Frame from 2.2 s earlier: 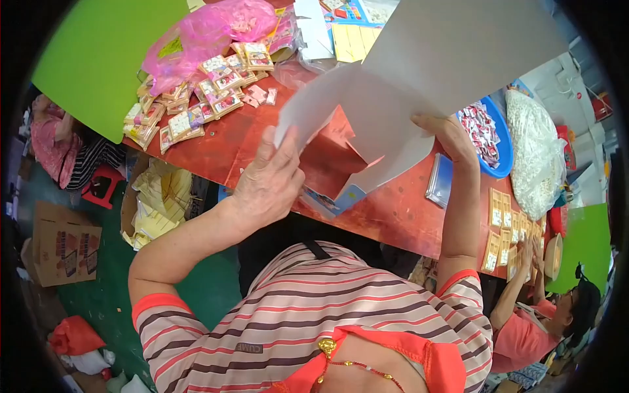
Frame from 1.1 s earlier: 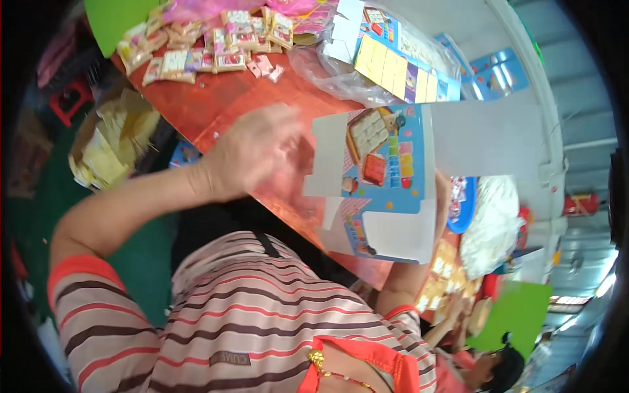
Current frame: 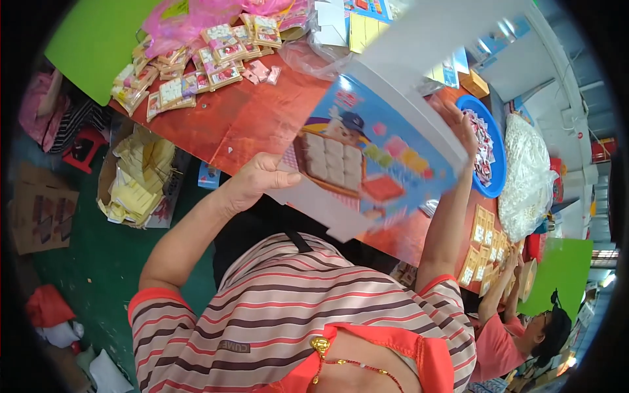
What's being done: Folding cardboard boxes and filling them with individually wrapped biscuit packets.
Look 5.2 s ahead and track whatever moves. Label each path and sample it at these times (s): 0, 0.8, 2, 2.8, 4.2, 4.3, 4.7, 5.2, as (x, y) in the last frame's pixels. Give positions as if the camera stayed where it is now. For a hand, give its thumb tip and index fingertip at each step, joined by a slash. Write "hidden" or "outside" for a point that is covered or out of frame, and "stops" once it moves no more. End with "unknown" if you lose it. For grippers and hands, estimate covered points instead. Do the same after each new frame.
blue printed cardboard display box: (374, 157) (336, 117) (381, 138) (331, 125) (336, 150) (334, 151) (334, 160) (339, 161)
left hand: (298, 177)/(310, 175) (292, 141)/(316, 142) (305, 89)/(312, 81) (282, 91)/(302, 60) (295, 92)/(320, 88) (292, 90)/(319, 90) (316, 116)/(337, 103) (297, 138)/(338, 107)
right hand: (467, 116)/(446, 101) (368, 180)/(372, 143) (436, 92)/(432, 76) (372, 105)/(365, 81) (373, 168)/(356, 148) (374, 167)/(357, 145) (370, 180)/(345, 158) (384, 185)/(352, 129)

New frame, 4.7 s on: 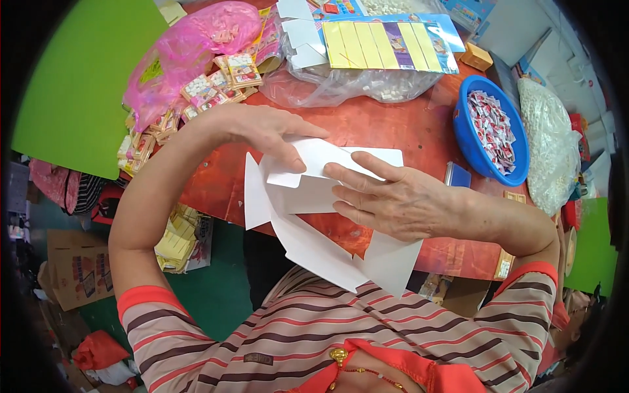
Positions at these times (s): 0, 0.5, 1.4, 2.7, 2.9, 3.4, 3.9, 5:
blue printed cardboard display box: (332, 206) (338, 206) (359, 195) (357, 200) (353, 200) (353, 200) (357, 207) (356, 205)
left hand: (300, 170)/(326, 138) (292, 190)/(329, 139) (307, 154)/(308, 123) (323, 210)/(315, 199) (315, 199)/(323, 173) (320, 186)/(348, 139) (336, 192)/(356, 139) (342, 205)/(354, 149)
right hand: (374, 217)/(344, 201) (386, 226)/(343, 171) (372, 176)/(376, 156) (365, 180)/(371, 160) (363, 184)/(368, 161) (414, 166)/(395, 138) (385, 220)/(380, 195) (396, 210)/(397, 198)

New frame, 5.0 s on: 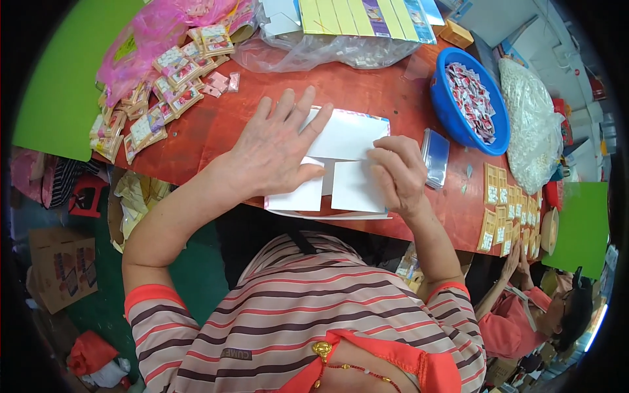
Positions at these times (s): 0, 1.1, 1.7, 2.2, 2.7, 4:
blue printed cardboard display box: (329, 162) (346, 173) (346, 174) (344, 175) (346, 175) (343, 193)
left hand: (314, 164)/(326, 104) (316, 162)/(337, 121) (322, 162)/(340, 119) (324, 166)/(336, 123) (321, 163)/(334, 126) (328, 175)/(349, 137)
right hand: (372, 167)/(374, 154) (361, 204)/(346, 181) (332, 225)/(344, 181) (331, 235)/(339, 184) (338, 232)/(340, 175) (360, 202)/(351, 179)

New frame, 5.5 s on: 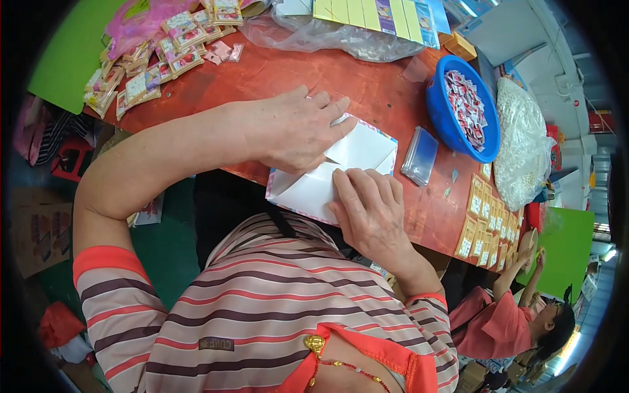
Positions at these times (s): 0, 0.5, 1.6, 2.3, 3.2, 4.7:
blue printed cardboard display box: (332, 169) (334, 170) (335, 169) (329, 162) (358, 67) (315, 97)
left hand: (320, 150)/(347, 116) (319, 152)/(347, 119) (318, 167)/(344, 120) (297, 160)/(294, 102) (242, 46)/(271, 32) (298, 119)/(304, 105)
right hand: (338, 203)/(340, 173) (332, 211)/(338, 181) (329, 210)/(339, 176) (389, 185)/(406, 152) (338, 148)/(371, 110) (295, 104)/(309, 81)

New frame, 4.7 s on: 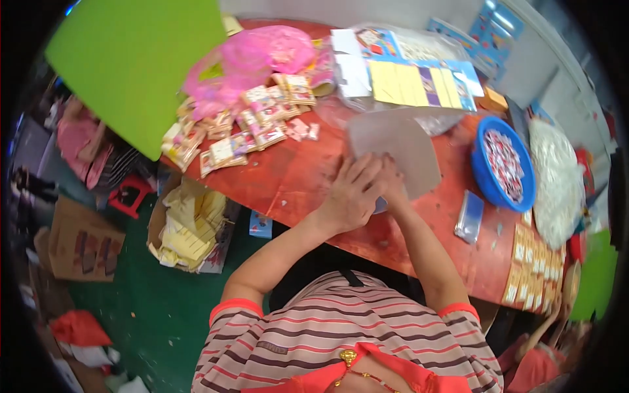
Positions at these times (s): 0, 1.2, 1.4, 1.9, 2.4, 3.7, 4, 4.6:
blue printed cardboard display box: (383, 172) (390, 153) stops
stack of wrapped biscuit packets: (231, 148) (231, 148) (231, 148) (231, 148) (231, 148) (230, 151) (216, 189) (213, 178)
left hand: (375, 194)/(381, 183) (331, 268)/(335, 260) (333, 250)/(334, 244) (357, 265)/(357, 262) (339, 254)/(341, 254) (223, 184)/(212, 174) (211, 189)/(212, 177) (211, 181)/(214, 166)
right hand: (363, 176)/(374, 155) (358, 242)/(351, 231) (361, 242)/(354, 227) (364, 245)/(367, 217) (375, 243)/(378, 222) (248, 166)/(231, 134) (230, 173)/(220, 144) (227, 195)/(219, 165)

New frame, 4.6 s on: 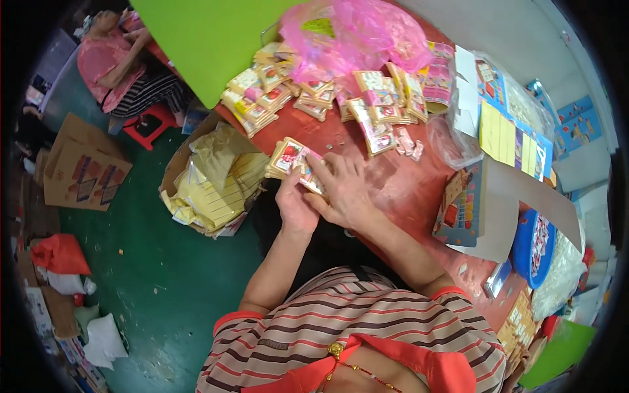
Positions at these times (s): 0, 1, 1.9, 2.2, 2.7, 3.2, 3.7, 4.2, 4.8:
stack of wrapped biscuit packets: (298, 167) (350, 169) (369, 172) (354, 166) (338, 154) (350, 131) (344, 146) (314, 155) (301, 177)
single wrapped biscuit packet: hidden (384, 93) (384, 93) (384, 93) (384, 93) (384, 93) (384, 93) (384, 93) (372, 130)
left hand: (296, 171)/(300, 149) (338, 162)/(350, 148) (371, 188)/(351, 153) (350, 170)/(349, 150) (326, 154)/(329, 138) (337, 127)/(347, 115) (322, 147)/(338, 128) (290, 150)/(313, 137) (292, 153)/(311, 151)
right hand: (313, 195)/(314, 155) (363, 174)/(367, 150) (364, 197)/(381, 157) (359, 178)/(365, 141) (365, 108)/(384, 82) (371, 117)/(381, 99) (367, 146)/(364, 132) (389, 126)/(404, 122) (378, 148)/(386, 143)

